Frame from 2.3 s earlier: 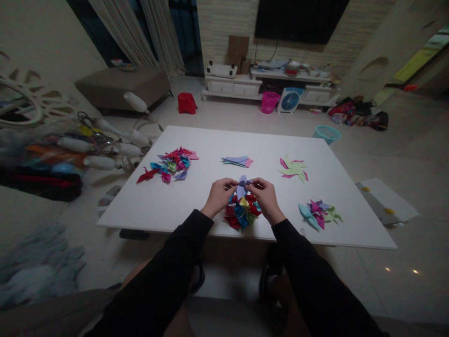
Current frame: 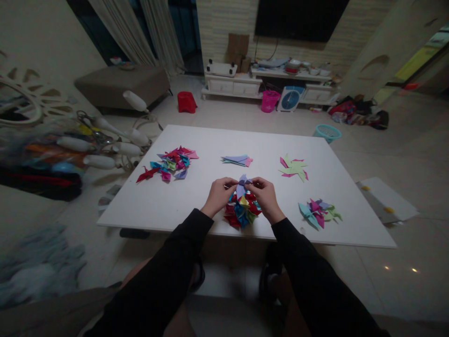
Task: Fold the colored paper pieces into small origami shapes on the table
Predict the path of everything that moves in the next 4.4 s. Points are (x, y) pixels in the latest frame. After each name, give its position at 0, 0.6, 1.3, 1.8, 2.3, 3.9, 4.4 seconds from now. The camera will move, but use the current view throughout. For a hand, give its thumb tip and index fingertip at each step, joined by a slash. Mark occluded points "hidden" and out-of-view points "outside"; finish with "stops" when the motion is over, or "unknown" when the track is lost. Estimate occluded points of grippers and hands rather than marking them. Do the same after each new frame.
lavender origami crane: (242, 185) (242, 185) (241, 186) (240, 188) (242, 187) (304, 202) (304, 202)
left hand: (238, 186)/(241, 186) (238, 185)/(241, 185) (238, 186)/(241, 185) (238, 186)/(240, 187) (237, 186)/(240, 184) (182, 184)/(179, 178) (187, 177)/(184, 172)
right hand: (244, 185)/(248, 185) (245, 185)/(249, 185) (243, 186)/(247, 185) (242, 188)/(246, 189) (247, 184)/(247, 187) (260, 188)/(260, 186) (267, 185)/(266, 183)

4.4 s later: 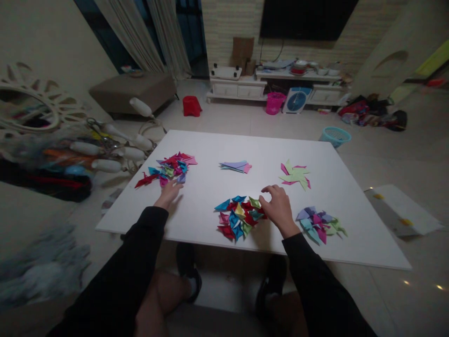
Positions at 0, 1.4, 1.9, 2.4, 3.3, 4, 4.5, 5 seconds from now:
lavender origami crane: (179, 179) (238, 212) (238, 212) (238, 212) hidden hidden hidden hidden
small magenta origami crane: hidden (162, 184) (163, 184) (183, 194) (228, 216) stops
left hand: (183, 185)/(181, 180) (193, 188)/(191, 182) (176, 192)/(172, 187) unknown
right hand: (262, 196)/(262, 194) (257, 200)/(257, 199) (259, 199)/(258, 199) (258, 200)/(258, 200) (249, 202)/(249, 203) (252, 199)/(251, 200) (257, 198)/(256, 198) (256, 199)/(255, 200)

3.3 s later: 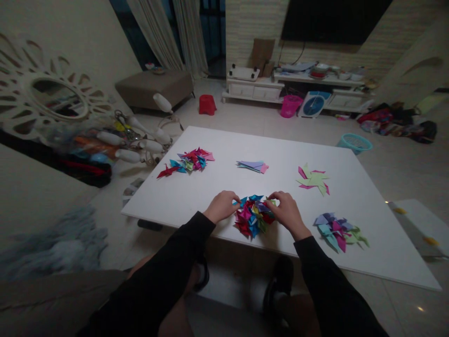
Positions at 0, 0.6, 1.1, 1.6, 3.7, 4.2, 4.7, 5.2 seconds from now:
shiny blue origami crane: hidden (203, 162) (203, 162) (203, 162) (203, 162) (203, 162) (212, 158) (270, 195)
left hand: (238, 204)/(241, 205) (195, 171)/(194, 168) unknown
right hand: (269, 201)/(269, 201) (273, 198)/(271, 198) (277, 197)/(276, 198) (277, 199)/(275, 199) (277, 194)/(275, 195) (281, 192)/(279, 193) (283, 191)/(281, 192) (279, 189)/(276, 188)

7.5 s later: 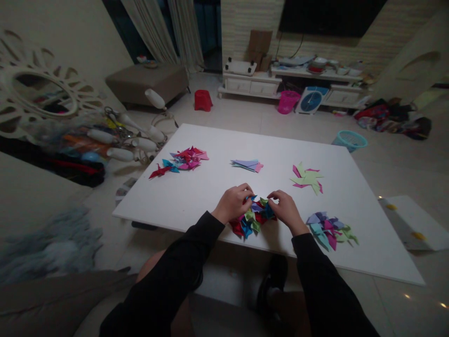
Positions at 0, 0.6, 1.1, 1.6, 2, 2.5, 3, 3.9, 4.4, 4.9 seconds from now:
left hand: (249, 199)/(255, 199) (246, 195)/(248, 172) (244, 200)/(250, 173) (247, 197)/(251, 175) (252, 193)/(251, 176) (246, 183)/(246, 176) (246, 184)/(246, 177) (246, 182)/(244, 175) (216, 173)/(215, 166) (198, 168)/(197, 164)
right hand: (270, 200)/(268, 200) (269, 200)/(267, 201) (268, 200)/(266, 201) (268, 200)/(266, 201) (277, 203)/(265, 198) (278, 203)/(265, 185) (273, 197)/(267, 184) (271, 197)/(266, 186) (273, 196)/(268, 185) (277, 198)/(273, 189)

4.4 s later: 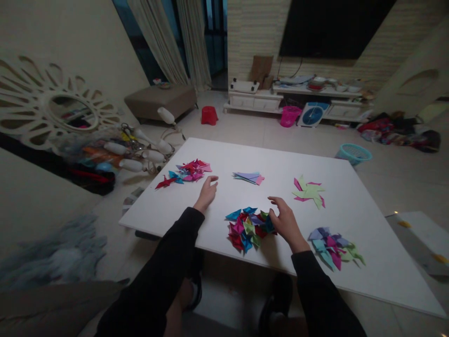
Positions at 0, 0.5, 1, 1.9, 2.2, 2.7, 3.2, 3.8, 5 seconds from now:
bright pink origami crane: (196, 175) (196, 175) (201, 177) (253, 211) (255, 214) (255, 210) (255, 213) (255, 212) (261, 211)
left hand: (217, 186)/(217, 179) (201, 180)/(201, 176) (202, 178)/(203, 176) (252, 206)/(247, 203) (254, 210)/(251, 202) (253, 206)/(252, 206) (254, 209)/(254, 209) (254, 208)/(253, 208) (244, 196)/(245, 195)
right hand: (272, 210)/(267, 199) (277, 212)/(272, 203) (275, 212)/(269, 203) (262, 209)/(260, 207) (261, 211)/(259, 212) (263, 211)/(258, 209) (260, 212)/(258, 211) (263, 212)/(259, 209) (267, 210)/(265, 210)

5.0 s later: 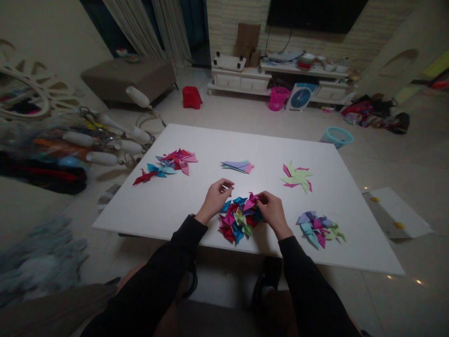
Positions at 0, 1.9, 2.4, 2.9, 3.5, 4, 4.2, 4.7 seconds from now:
light pink origami crane: (184, 168) (184, 168) (191, 164) (199, 161) (248, 182) (256, 189) (257, 189) (259, 191)
left hand: (233, 188)/(234, 186) (188, 169)/(185, 170) unknown
right hand: (258, 200)/(255, 200) (265, 201)/(263, 203) (263, 204)/(261, 206) (259, 201)/(258, 203) (258, 188)/(257, 189) (262, 189)/(262, 189) (261, 189)/(261, 189) (260, 191)/(265, 187)

